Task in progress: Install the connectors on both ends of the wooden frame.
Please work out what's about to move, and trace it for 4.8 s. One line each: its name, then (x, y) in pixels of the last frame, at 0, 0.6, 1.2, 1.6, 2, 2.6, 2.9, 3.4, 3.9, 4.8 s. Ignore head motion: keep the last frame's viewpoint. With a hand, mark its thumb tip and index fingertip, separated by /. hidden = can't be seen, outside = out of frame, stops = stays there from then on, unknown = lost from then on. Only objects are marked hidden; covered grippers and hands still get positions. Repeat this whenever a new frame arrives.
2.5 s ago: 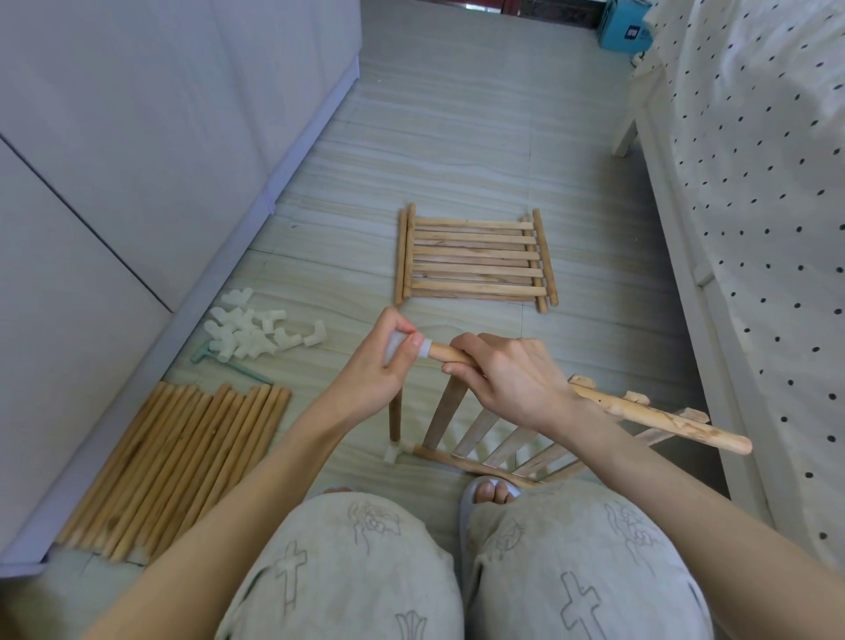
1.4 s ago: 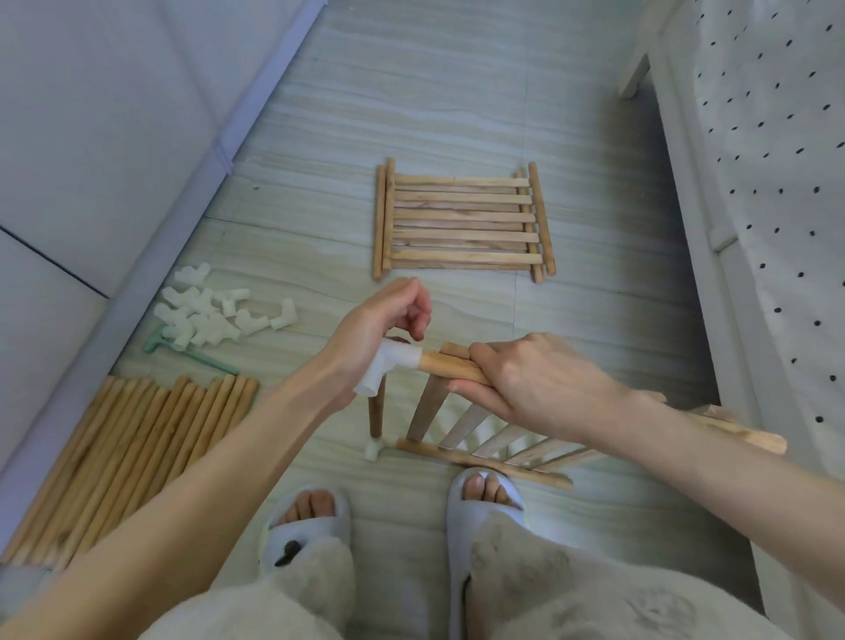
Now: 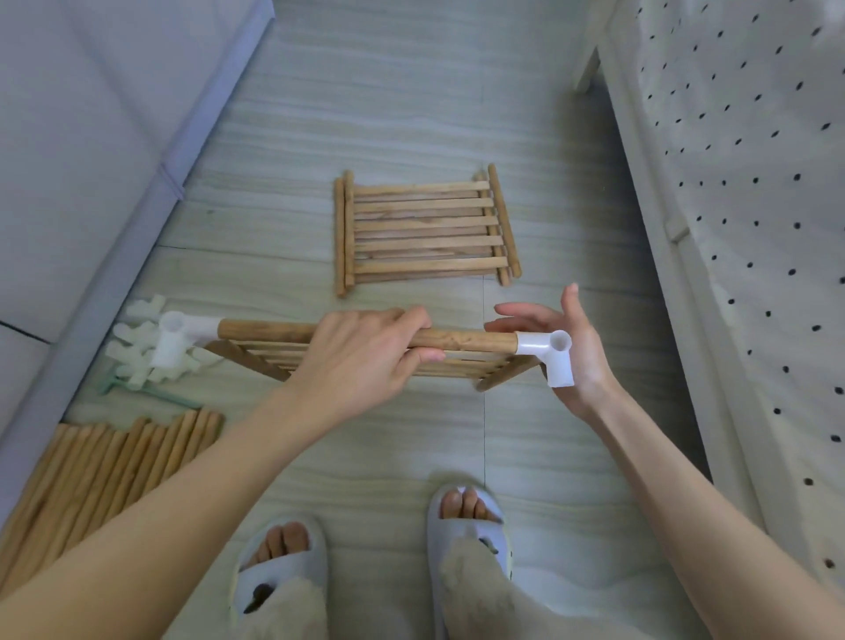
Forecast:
slatted wooden panel: (383, 360) (403, 356) (385, 349) (370, 311) (350, 212) (368, 267) (375, 316) (351, 308) (342, 315) (340, 307)
round wooden rod: (370, 337) (380, 334) (384, 308) (419, 268) (530, 225) (400, 358) (388, 399) (344, 365) (336, 367) (333, 359)
white plastic connector: (552, 352) (562, 346) (566, 314) (574, 340) (484, 401) (281, 389) (284, 410) hidden hidden (245, 365)
white plastic connector: (181, 335) (207, 335) (203, 309) (237, 203) (581, 8) (519, 339) (496, 393) (433, 364) (423, 367) (412, 360)
left hand: (453, 345)/(425, 325) (467, 344)/(414, 337) (422, 320)/(398, 300) (186, 246)/(100, 186) (213, 197)/(193, 205) (326, 193)/(342, 200) (360, 247)/(371, 244) (302, 311)/(327, 263) (264, 389)/(284, 366) (225, 389)/(227, 382)
right hand: (565, 282)/(492, 314) (581, 239)/(501, 275) (443, 299)/(461, 314) (428, 277)/(460, 299) (481, 279)/(510, 301) (530, 213)/(550, 215) (512, 234)/(510, 236) (484, 249)/(476, 261) stops

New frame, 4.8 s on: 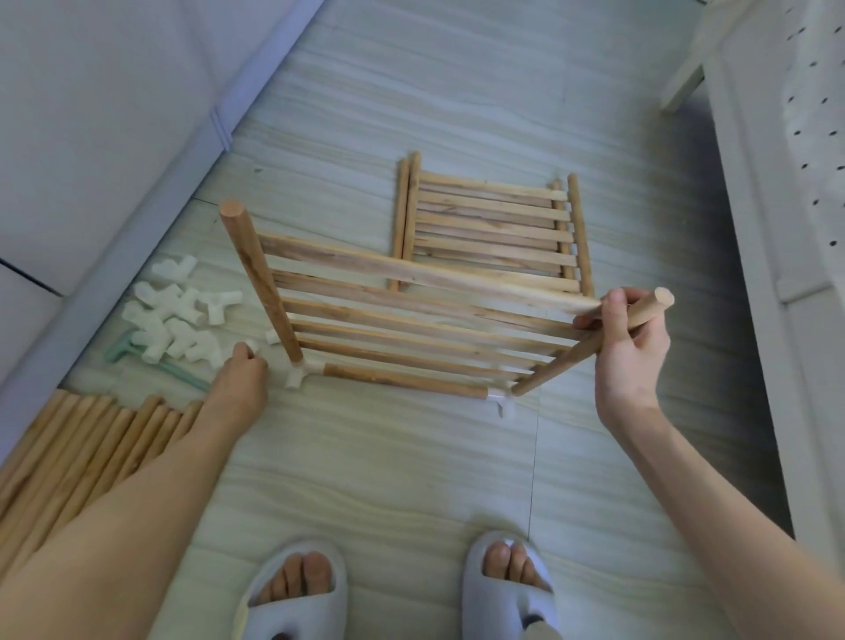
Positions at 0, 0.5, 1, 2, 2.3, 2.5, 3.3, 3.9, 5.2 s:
slatted wooden panel: (422, 319) (423, 322) (435, 331) (441, 332) (431, 327) (422, 324) (420, 329) (417, 330) (420, 339)
round wooden rod: (405, 380) (407, 382) (415, 393) (456, 402) (443, 400) (443, 400) (447, 400) (443, 403) (436, 407)
white plastic connector: (301, 371) (302, 372) (313, 375) (344, 381) (331, 379) (328, 378) (334, 378) (331, 382) (319, 386)
white plastic connector: (502, 400) (504, 403) (520, 423) (556, 433) (542, 431) (537, 430) (540, 431) (538, 433) (532, 439)
white plastic connector: (248, 347) (245, 346) (423, 362) (591, 310) (712, 241) (827, 268) (707, 300) (677, 329) (634, 319)
left hand: (253, 378)/(254, 370) (255, 376)/(255, 364) (405, 337)/(418, 326) (560, 268)/(561, 281) (559, 285)/(557, 286) (549, 306)/(548, 301) (544, 305)/(541, 305) (547, 302)/(543, 305) (544, 312)/(545, 308)
right hand: (614, 290)/(609, 297) (613, 295)/(608, 303) (608, 300)/(598, 309) (559, 285)/(557, 285) (701, 237)/(693, 224) (767, 279)/(757, 255) (656, 316)/(667, 274) (633, 333)/(645, 301) (654, 258)/(604, 298)

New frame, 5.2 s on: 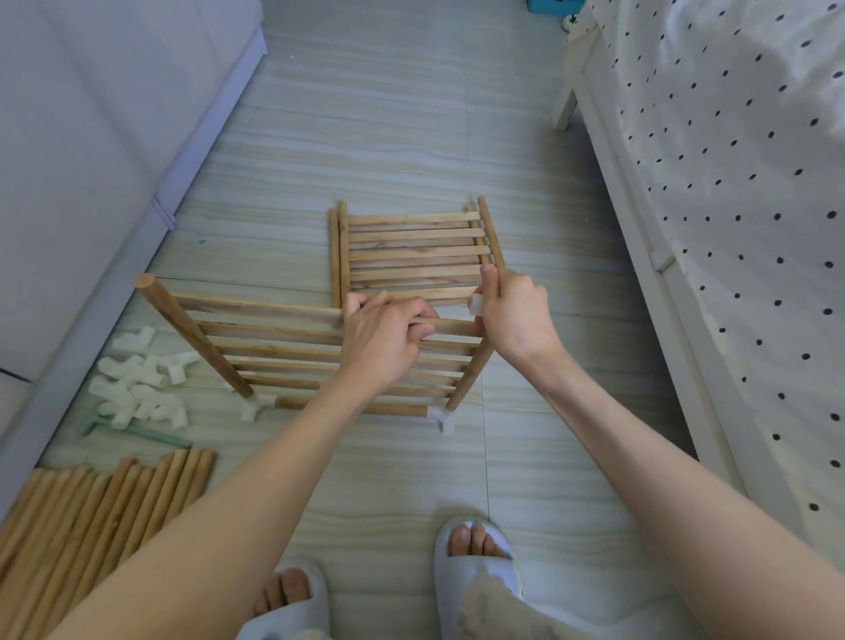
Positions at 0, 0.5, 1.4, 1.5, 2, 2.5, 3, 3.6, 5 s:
slatted wooden panel: (337, 354) (330, 355) (337, 372) (322, 365) (301, 371) (308, 366) (322, 371) (336, 381) (339, 416)
round wooden rod: (359, 406) (356, 415) (333, 425) (322, 426) (295, 432) (303, 427) (318, 429) (348, 437) (356, 458)
white plastic connector: (255, 406) (245, 423) (212, 434) (208, 435) (190, 441) (198, 436) hidden hidden (248, 491)
white plastic connector: (442, 417) (439, 417) (420, 428) (414, 428) (377, 437) (384, 431) (415, 433) (445, 440) (456, 442)
white plastic connector: (477, 305) (487, 308) (505, 314) (504, 310) (481, 321) (489, 316) (495, 320) (482, 308) (484, 335)
round wooden rod: hidden hidden (122, 542) (122, 542) (154, 558) (180, 531) (186, 365) (272, 358) (309, 364)
left hand: (431, 314)/(435, 311) (430, 308)/(436, 304) (273, 386)/(295, 328) (224, 417)/(241, 369) (163, 556)/(168, 537) (223, 498)/(217, 491) (265, 330)/(257, 307) (347, 342)/(357, 310) (404, 340)/(404, 324)
right hand: (491, 257)/(472, 294) (487, 248)/(472, 278) (353, 335)/(351, 321) (330, 326)/(335, 318) (249, 320)/(275, 319) (266, 321)/(269, 315) (350, 335)/(328, 315) (496, 276)/(471, 292) (499, 305)/(479, 331)

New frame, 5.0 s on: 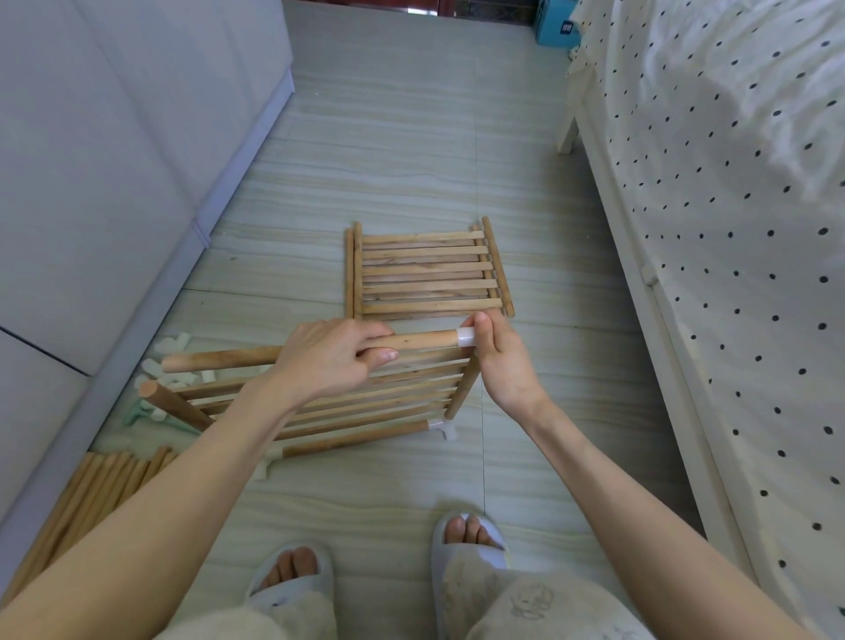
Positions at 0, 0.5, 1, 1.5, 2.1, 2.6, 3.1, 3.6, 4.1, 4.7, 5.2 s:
slatted wooden panel: (343, 402) (337, 391) (335, 389) (331, 393) (334, 392) (333, 389) (322, 395) (309, 404) (330, 385) (333, 359) (342, 379)
round wooden rod: (357, 438) (357, 435) (355, 438) (350, 442) (348, 440) (351, 422) (336, 445) (307, 453) (313, 433) (319, 406) (328, 430)
white plastic connector: (267, 459) hidden hidden hidden (254, 454) (269, 432) (243, 462) (207, 472) (229, 440) (244, 412) (243, 437)
white plastic connector: (442, 428) (438, 429) (435, 436) (433, 439) (434, 438) (430, 421) (422, 438) (391, 449) (385, 433) (379, 403) (401, 433)
white plastic connector: (467, 337) (463, 324) (471, 327) (471, 328) (478, 342) (476, 347) (475, 348) (475, 349) (487, 337) (465, 309) (501, 336)
round wooden rod: (317, 351) (310, 331) (308, 330) (303, 332) (309, 339) (312, 340) (306, 340) (290, 353) (319, 325) (325, 298) (338, 325)
white plastic connector: hidden hidden hidden hidden hidden hidden hidden hidden (227, 373) (213, 360) (202, 348)
left hand: (398, 339)/(400, 326) (342, 378)/(345, 352) (344, 353)/(345, 349) (333, 379)/(345, 347) (372, 344)/(358, 337) (384, 342)/(356, 350) (354, 351)/(351, 326) (191, 384)/(187, 353) (207, 354)/(208, 343) (274, 387)/(277, 378) (202, 346)/(187, 353)
right hand: (480, 310)/(464, 333) (488, 293)/(459, 306) (458, 320)/(464, 312) (455, 320)/(463, 315) (472, 274)/(452, 329) (475, 267)/(446, 318) (390, 310)/(411, 328) (233, 356)/(248, 344) (283, 330)/(298, 331) (289, 309)/(307, 306) (286, 329)/(304, 321)

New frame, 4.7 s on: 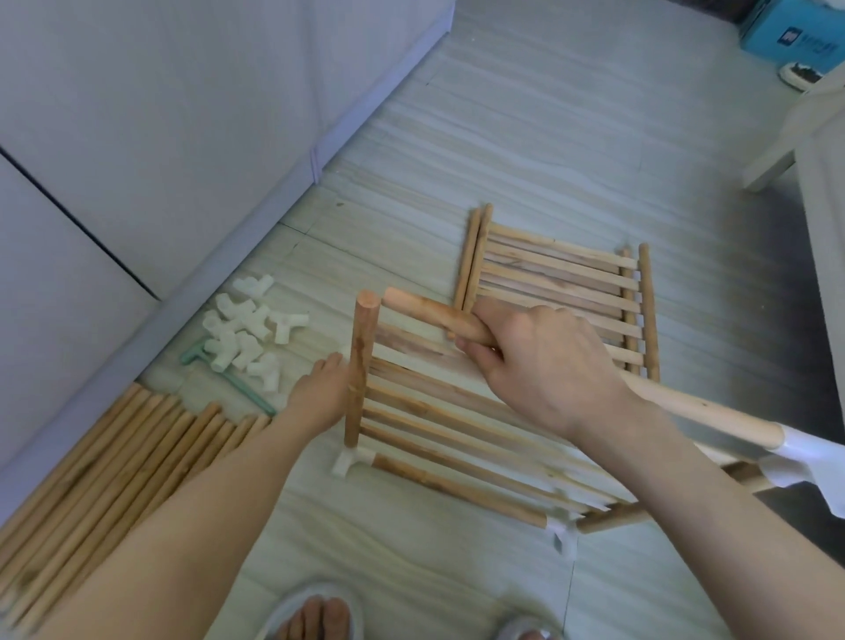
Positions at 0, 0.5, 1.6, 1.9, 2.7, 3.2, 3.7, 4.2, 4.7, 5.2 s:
slatted wooden panel: (495, 422) (499, 457) (517, 571) (520, 575) (544, 584) (546, 573) (539, 574) (526, 592) (523, 596) (537, 589)
round wooden rod: (459, 490) (462, 530) outside outside outside outside outside outside outside outside
white plastic connector: (351, 459) (339, 492) (350, 607) (352, 607) (367, 602) (374, 585) (367, 589) (343, 633) (329, 637) (336, 633)
white plastic connector: (564, 533) (585, 593) outside outside outside outside outside outside outside outside
white plastic connector: (815, 465) outside outside outside outside outside outside outside outside outside
round wooden rod: (574, 364) (573, 402) (605, 523) (609, 520) (646, 533) (651, 523) (635, 520) (628, 533) (649, 550) (682, 534)
white plastic connector: (313, 345) (303, 326) (323, 417) (346, 412) (398, 417) (402, 400) (337, 366) (336, 410) (369, 421) (407, 402)
left hand: (352, 376)/(356, 364) (304, 323)/(284, 326) (302, 392)/(325, 392) (325, 386)/(344, 387) (383, 383)/(385, 371) (427, 396)/(394, 362) (372, 350)/(351, 328) (362, 406)/(380, 381) (407, 419)/(420, 382) (439, 435)/(422, 333)
right hand: (452, 325)/(475, 328) (442, 357)/(462, 347) (449, 474)/(479, 459) (453, 469)/(480, 453) (479, 446)/(498, 436) (488, 428)/(495, 411) (486, 434)/(501, 425) (475, 464)/(485, 440) (469, 476)/(479, 438) (508, 440)/(512, 429)

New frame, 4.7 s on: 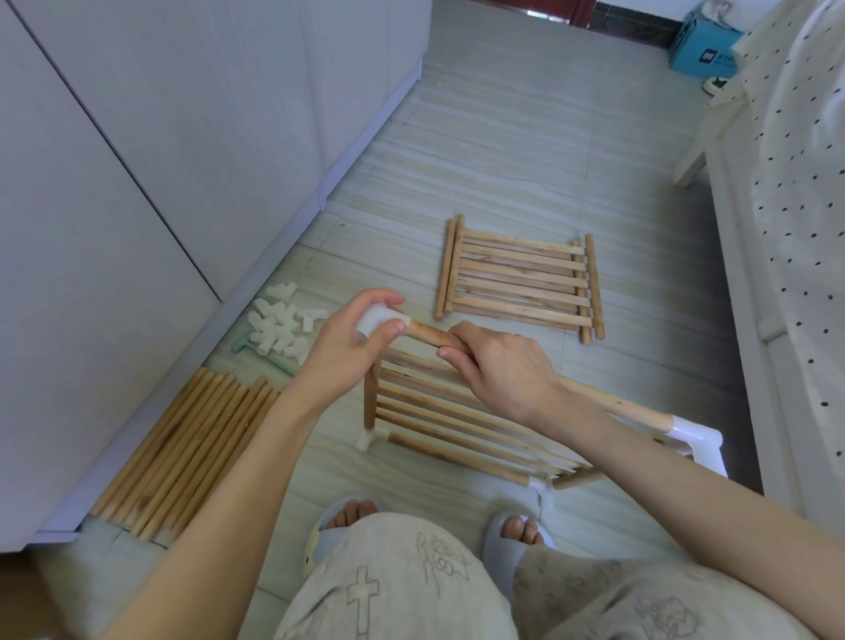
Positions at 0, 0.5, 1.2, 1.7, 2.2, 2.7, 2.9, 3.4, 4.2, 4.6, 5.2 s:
slatted wooden panel: (473, 409) (481, 406) (491, 377) (518, 380) (513, 379) (489, 377) (484, 377) (506, 330) (494, 338) (482, 335) (467, 345)
round wooden rod: (459, 458) (461, 456) (370, 374) (418, 342) (423, 342) (402, 345) (397, 347) (440, 304) hidden hidden hidden
white plastic connector: (370, 437) (373, 436) (299, 309) (394, 285) (405, 280) (383, 276) (376, 279) (403, 259) (382, 279) (369, 278) (356, 306)
white plastic connector: (541, 488) (545, 486) (436, 442) hidden hidden hidden hidden (470, 342) (468, 344) (457, 339) hidden
white plastic connector: (698, 442) (709, 432) (655, 486) (602, 481) (595, 478) (572, 483) (570, 481) (596, 413) (599, 419) (589, 410) hidden
round wooden rod: (535, 373) (551, 363) (644, 403) (633, 428) (630, 431) (608, 432) (606, 431) (624, 402) hidden hidden (596, 398)
white plastic connector: (382, 321) (401, 312) (602, 289) (662, 349) (661, 364) (641, 359) (637, 359) (660, 384) (630, 405) (617, 403) (602, 431)
left hand: (402, 318)/(407, 298) (420, 326)/(406, 275) (607, 316)/(587, 257) (672, 372)/(629, 340) (645, 364)/(623, 350) (607, 361)/(591, 348) (603, 361)/(590, 347) (639, 371)/(626, 351) (617, 393)/(594, 391) (604, 395)/(578, 362) (591, 422)/(545, 414)
right hand: (436, 342)/(445, 335) (456, 324)/(463, 328) (610, 246)/(563, 282) (650, 340)/(649, 345) (663, 357)/(656, 355) (640, 350)/(638, 353) (636, 348)/(635, 353) (644, 381)/(645, 375) (621, 393)/(622, 408) (607, 392)/(610, 407) (604, 426)/(589, 422)

